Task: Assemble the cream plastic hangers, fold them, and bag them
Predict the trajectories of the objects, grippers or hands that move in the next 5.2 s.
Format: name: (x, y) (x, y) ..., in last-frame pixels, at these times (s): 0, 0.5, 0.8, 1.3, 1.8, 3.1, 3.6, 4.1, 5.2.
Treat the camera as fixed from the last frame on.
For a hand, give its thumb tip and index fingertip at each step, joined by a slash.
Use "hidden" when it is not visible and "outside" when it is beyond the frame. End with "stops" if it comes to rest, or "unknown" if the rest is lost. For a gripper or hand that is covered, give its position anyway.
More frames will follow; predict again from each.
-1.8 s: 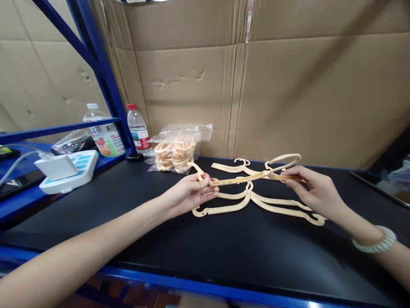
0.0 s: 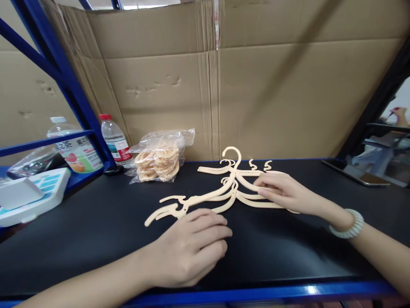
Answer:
cream plastic hanger: (234, 195) (234, 195) (237, 195) (237, 188) stops
cream plastic hanger: (233, 173) (236, 204) (237, 201) (238, 192) stops
cream hanger end piece: (268, 167) (268, 167) (268, 167) (268, 167) (268, 167) (268, 167) (272, 166) (248, 165) (201, 184)
left hand: (218, 255)/(239, 260) (207, 228)/(219, 234) (212, 225)/(222, 222) (218, 237)/(227, 206) (217, 234)/(223, 203) (219, 243)/(234, 222) (220, 242)/(235, 222) (223, 222)/(232, 216) (215, 192)/(206, 199)
right hand: (260, 191)/(259, 196) (267, 218)/(267, 218) (267, 213)/(266, 206) (267, 200)/(258, 189) (267, 198)/(260, 190) (270, 165)/(264, 167) (270, 163)/(269, 167) (250, 171)/(250, 167) (253, 175)/(250, 175)

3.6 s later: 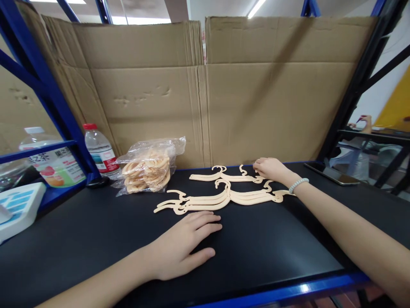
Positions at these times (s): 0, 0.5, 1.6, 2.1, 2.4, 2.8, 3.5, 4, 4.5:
cream plastic hanger: (220, 175) (220, 175) (220, 175) (220, 174) (223, 163) (233, 170) (234, 173) (234, 176) (231, 177)
cream hanger end piece: (258, 173) (233, 176) (191, 196) (179, 189) (174, 192) (173, 193) (173, 193) (174, 195) (167, 196)
left hand: (212, 253)/(227, 230) (215, 231)/(223, 224) (206, 201)/(198, 208) (198, 193)/(189, 200) (195, 192)/(187, 196) (194, 192)/(192, 194) (194, 193)/(190, 197) (192, 198)/(186, 200) (190, 199)/(181, 200)
right hand: (258, 169)/(258, 172) (239, 178)/(239, 175) (243, 181)/(240, 181) (245, 180)/(245, 181) (249, 173)/(247, 171) (254, 178)/(255, 177) (253, 177)/(255, 177) (252, 180)/(254, 179) (249, 185)/(252, 183)

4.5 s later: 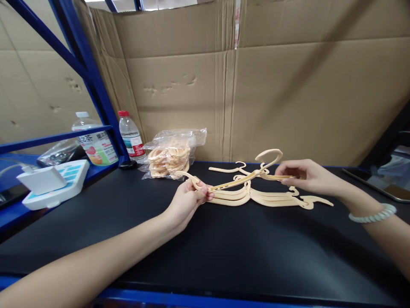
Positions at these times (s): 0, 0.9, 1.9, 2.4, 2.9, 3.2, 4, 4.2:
cream plastic hanger: (259, 172) (257, 166) (253, 193) (252, 199) (254, 195) stops
left hand: (212, 189)/(203, 188) (218, 190)/(221, 199) (238, 240)/(243, 235) (234, 233)/(239, 227) (235, 235)/(244, 222) (237, 234)/(249, 219) (241, 236)/(253, 226) (241, 237)/(253, 226)
right hand: (277, 182)/(280, 181) (277, 182)/(284, 187) (271, 211)/(279, 209) (276, 208)/(275, 207) (269, 205)/(261, 194) (272, 189)/(265, 180) (278, 172)/(275, 177) (276, 171)/(274, 174)

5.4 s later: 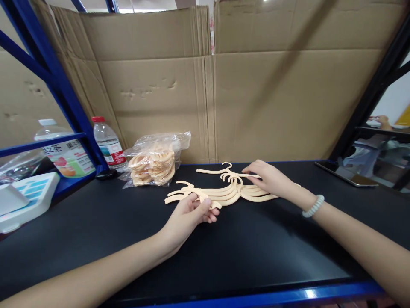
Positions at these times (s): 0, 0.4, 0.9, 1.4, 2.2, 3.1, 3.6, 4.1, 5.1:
cream plastic hanger: (234, 183) (234, 183) (234, 183) (234, 183) (234, 183) (234, 183) (234, 183) (234, 183) (225, 172)
cream plastic hanger: (236, 187) (236, 187) (236, 187) (236, 187) (236, 187) (236, 187) (236, 187) (236, 187) (228, 174)
cream plastic hanger: (238, 190) (238, 190) (238, 190) (238, 190) (238, 190) (238, 190) (238, 190) (238, 190) (230, 177)
cream plastic hanger: (240, 194) (240, 194) (240, 194) (240, 194) (240, 194) (240, 194) (240, 194) (240, 194) (232, 180)
cream plastic hanger: (227, 170) (227, 171) (229, 159) (237, 164) (238, 167) (245, 175) (243, 178) (241, 199) (233, 183)
cream hanger end piece: (203, 197) (196, 195) (180, 182) (177, 181) (179, 180) (179, 191) hidden hidden hidden
left hand: (215, 200)/(209, 207) (213, 200)/(208, 204) (197, 186)/(194, 190) (192, 185)/(189, 188) (195, 190)/(189, 192) (202, 193)/(195, 193) (230, 269)/(236, 268) (223, 245)/(230, 235) (224, 213)/(217, 186)
right hand: (249, 176)/(242, 175) (252, 175)/(248, 178) (258, 168)/(257, 167) (258, 171)/(259, 172) (258, 170)/(259, 171) (247, 184)/(253, 185) (244, 181)/(249, 184) (247, 205)/(252, 203) (229, 188)/(233, 173)

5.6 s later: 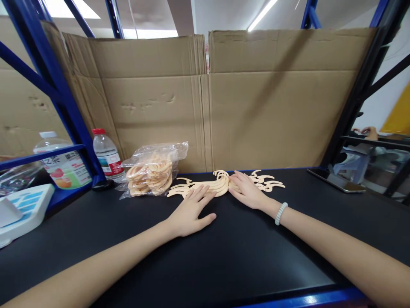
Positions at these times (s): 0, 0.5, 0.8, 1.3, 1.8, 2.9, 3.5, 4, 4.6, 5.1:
cream plastic hanger: (229, 189) (228, 189) (228, 189) (228, 189) (228, 189) (228, 189) (228, 189) (229, 190) (236, 166) (225, 182)
left hand: (215, 217)/(216, 194) (211, 214)/(216, 204) (210, 214)/(217, 209) (210, 217)/(217, 213) (209, 219)/(217, 211) (212, 224)/(218, 210) (211, 225)/(219, 211) (209, 220)/(220, 214) (198, 199)/(199, 191) (202, 198)/(200, 184)
right hand: (230, 189)/(226, 180) (232, 190)/(227, 185) (233, 187)/(229, 185) (237, 190)/(233, 191) (242, 198)/(239, 201) (256, 195)/(249, 190) (254, 194)/(249, 192) (251, 193)/(251, 196) (253, 181)/(253, 180) (248, 192)/(245, 190)

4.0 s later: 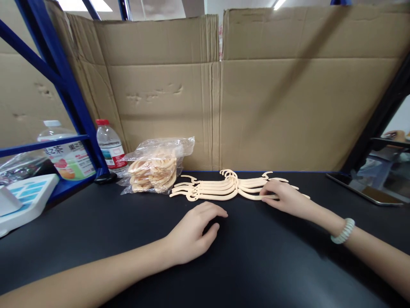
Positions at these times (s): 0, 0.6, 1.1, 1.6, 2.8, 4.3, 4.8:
cream plastic hanger: (238, 191) (248, 165) (235, 182) (236, 181) (235, 191) (231, 216) (225, 221)
left hand: (216, 226)/(229, 219) (203, 199)/(205, 191) (209, 200)/(206, 182) (209, 194)/(205, 191) (207, 193)/(200, 186) (227, 208)/(228, 189) (224, 208)/(220, 193)
right hand: (263, 196)/(263, 199) (268, 183)/(268, 181) (262, 195)/(258, 193) (267, 185)/(267, 184) (265, 182)/(261, 178) (243, 231)/(227, 209) (244, 232)/(238, 222)

